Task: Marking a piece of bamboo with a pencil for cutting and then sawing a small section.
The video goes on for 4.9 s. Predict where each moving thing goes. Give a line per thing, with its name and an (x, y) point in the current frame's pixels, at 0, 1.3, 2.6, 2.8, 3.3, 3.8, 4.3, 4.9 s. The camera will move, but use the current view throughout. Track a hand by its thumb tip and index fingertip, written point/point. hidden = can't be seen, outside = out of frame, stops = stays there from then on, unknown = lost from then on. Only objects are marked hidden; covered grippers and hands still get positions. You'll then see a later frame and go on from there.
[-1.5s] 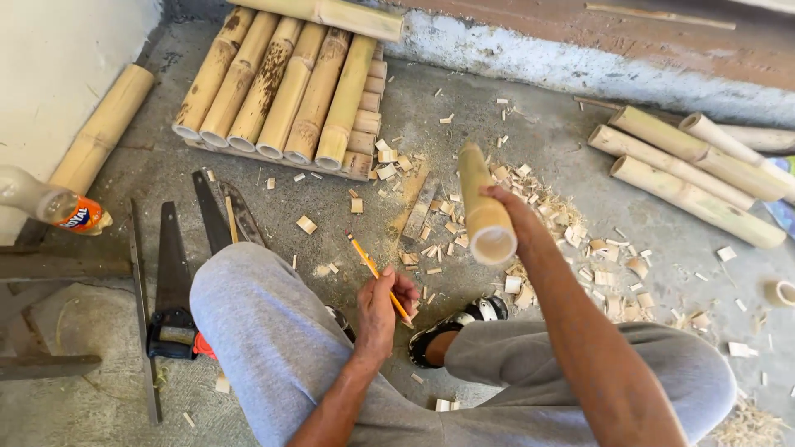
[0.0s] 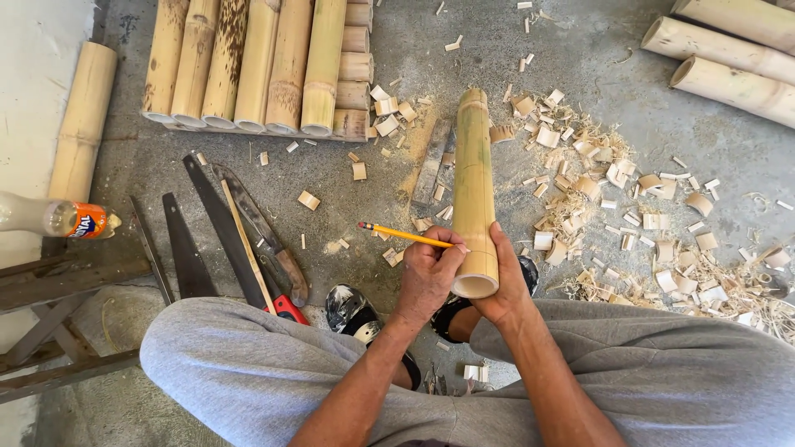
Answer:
yellow pencil: (410, 237) (410, 246) (427, 230) (426, 229) (424, 240) (390, 270) (429, 329) (430, 321)
left hand: (462, 247)/(461, 246) (460, 261)/(460, 261) (467, 247)/(467, 250) (467, 247)/(468, 250) (467, 258)/(465, 264) (441, 272)/(441, 269) (470, 282)/(460, 276) (469, 275)/(461, 269)
right hand: (499, 224)/(464, 227) (497, 224)/(463, 228) (478, 228)/(451, 233) (477, 227)/(451, 233) (475, 228)/(448, 236) (480, 217)/(454, 226) (489, 212)/(459, 221) (490, 212)/(460, 219)

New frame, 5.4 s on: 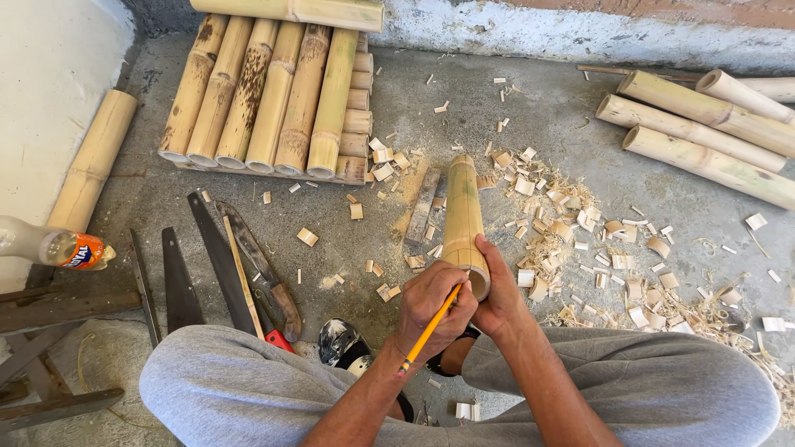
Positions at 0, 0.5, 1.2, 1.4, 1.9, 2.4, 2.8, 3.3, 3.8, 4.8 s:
hollow bamboo tube: (463, 223) (472, 209) (472, 205) (473, 205) (472, 205) (473, 204) (474, 204) (458, 209) (466, 228) (460, 229)
yellow pencil: (434, 323) (443, 319) (446, 320) (447, 317) (443, 319) (441, 319) (442, 317) (429, 281) (403, 291) (389, 270)
left hand: (466, 284)/(462, 276) (470, 274)/(462, 266) (472, 276)/(464, 268) (471, 276)/(465, 266) (467, 276)/(463, 270) (468, 277)/(464, 272) (466, 281)/(462, 277) (450, 237)/(442, 223) (431, 263)/(432, 253) (442, 259)/(444, 257)
right hand: (483, 238)/(455, 246) (498, 203)/(461, 210) (501, 200)/(465, 203) (501, 199)/(465, 202) (501, 200)/(467, 202) (502, 201)/(467, 202) (503, 202)/(466, 204) (486, 212)/(450, 220) (466, 237)/(452, 249) (479, 245)/(451, 254)

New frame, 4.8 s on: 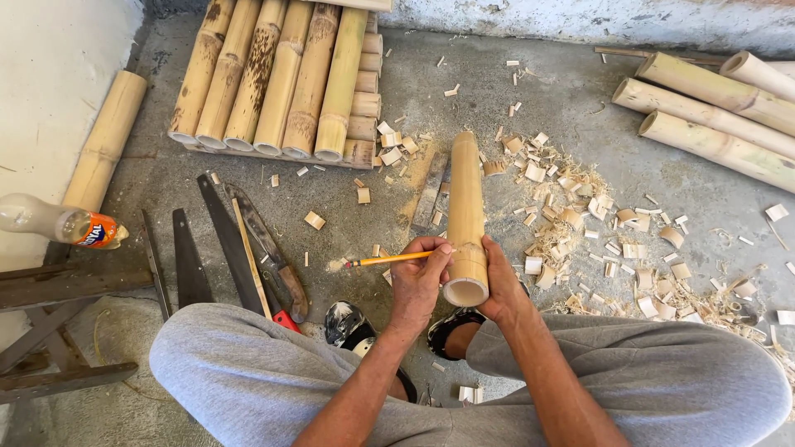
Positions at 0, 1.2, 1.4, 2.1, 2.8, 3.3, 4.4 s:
yellow pencil: (393, 258) (418, 244) (419, 242) (414, 252) (421, 242) (420, 244) (436, 240)
left hand: (447, 248)/(449, 246) (463, 255)/(463, 258) (463, 252)/(464, 257) (463, 265)/(463, 267) (465, 254)/(464, 259) (462, 259)/(462, 264) (474, 262)/(473, 263)

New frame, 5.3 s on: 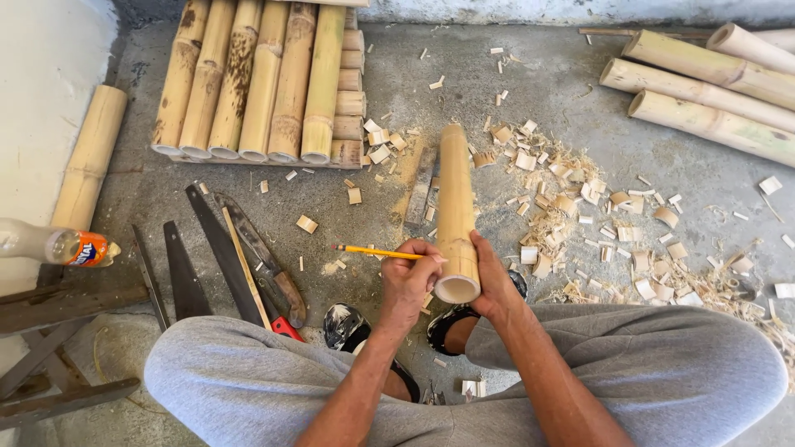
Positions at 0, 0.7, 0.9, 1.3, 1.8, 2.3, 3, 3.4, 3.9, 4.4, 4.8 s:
hollow bamboo tube: (456, 212) (453, 217) (453, 216) (453, 216) (427, 166) (465, 193) stops
yellow pencil: (389, 253) (391, 249) (390, 254) (393, 251) (390, 197) (425, 226) (403, 230) (405, 223) stops
left hand: (437, 257)/(439, 258) (436, 254)/(439, 257) (438, 262)/(440, 266) (442, 275)/(441, 280) (422, 193)/(404, 183) (449, 224)/(448, 181) (448, 233)/(447, 233) stops
right hand: (473, 233)/(447, 242) (476, 235)/(448, 243) (476, 234)/(448, 241) (478, 233)/(450, 240) (436, 273)/(447, 228) (500, 197)/(452, 209) (478, 223)/(453, 228) stops

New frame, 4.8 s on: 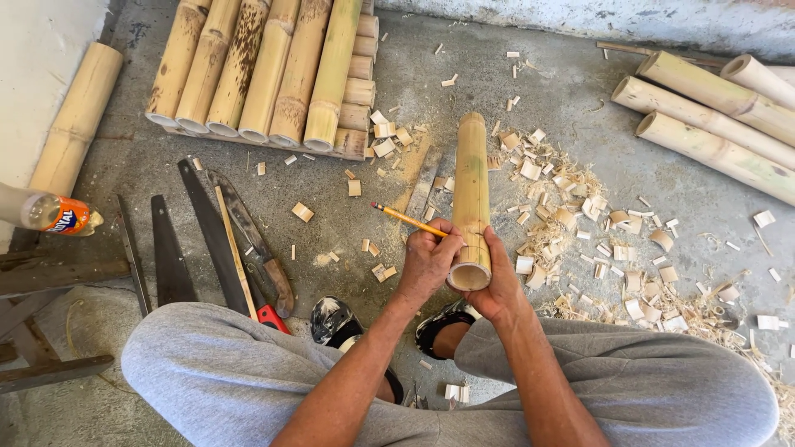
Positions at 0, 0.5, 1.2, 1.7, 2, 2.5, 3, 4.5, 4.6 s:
yellow pencil: (414, 222) (408, 222) (439, 214) (437, 221) (407, 289) (417, 286) (420, 307) (433, 307) (439, 296)
left hand: (460, 237)/(459, 243) (454, 236)/(454, 233) (472, 236)/(470, 239) (468, 247)/(468, 256) (436, 258)/(441, 248) (456, 264)/(453, 254) (450, 262)/(456, 242) (463, 262)/(462, 257) (455, 254)/(453, 236)
right hand: (491, 229)/(462, 232) (489, 225)/(460, 228) (488, 227)/(457, 230) (488, 227)/(458, 232) (501, 215)/(470, 220) (502, 217)/(469, 223) (502, 217)/(471, 221) (493, 223)/(460, 225) (485, 219)/(458, 221)

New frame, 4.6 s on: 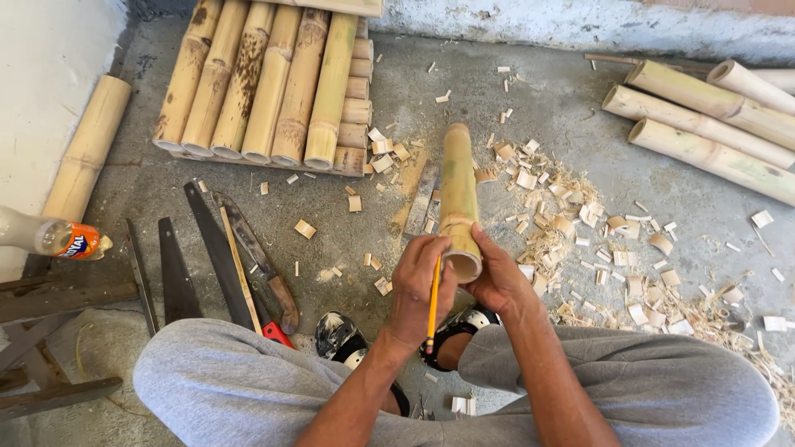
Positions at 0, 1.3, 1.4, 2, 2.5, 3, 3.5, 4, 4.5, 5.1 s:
hollow bamboo tube: (458, 201) (473, 202) stops
yellow pencil: (434, 302) (447, 300) (447, 298) (426, 271) (435, 212) (436, 212) (437, 212) (429, 215) (429, 217) (413, 220)
left hand: (448, 260)/(445, 243) (461, 267)/(454, 254) (461, 265)/(455, 253) (459, 246)/(457, 240) (475, 228)/(475, 233) (475, 227)/(475, 232) (476, 229)/(477, 232) (475, 233)/(475, 238) (475, 234)/(472, 243) (465, 236)/(464, 236)
right hand: (478, 227)/(453, 230) (493, 214)/(464, 217) (495, 213)/(466, 217) (495, 211)/(465, 216) (493, 212)/(463, 218) (494, 213)/(464, 217) (494, 213)/(464, 218) (495, 213)/(465, 219) (493, 214)/(463, 220) (488, 214)/(458, 221)

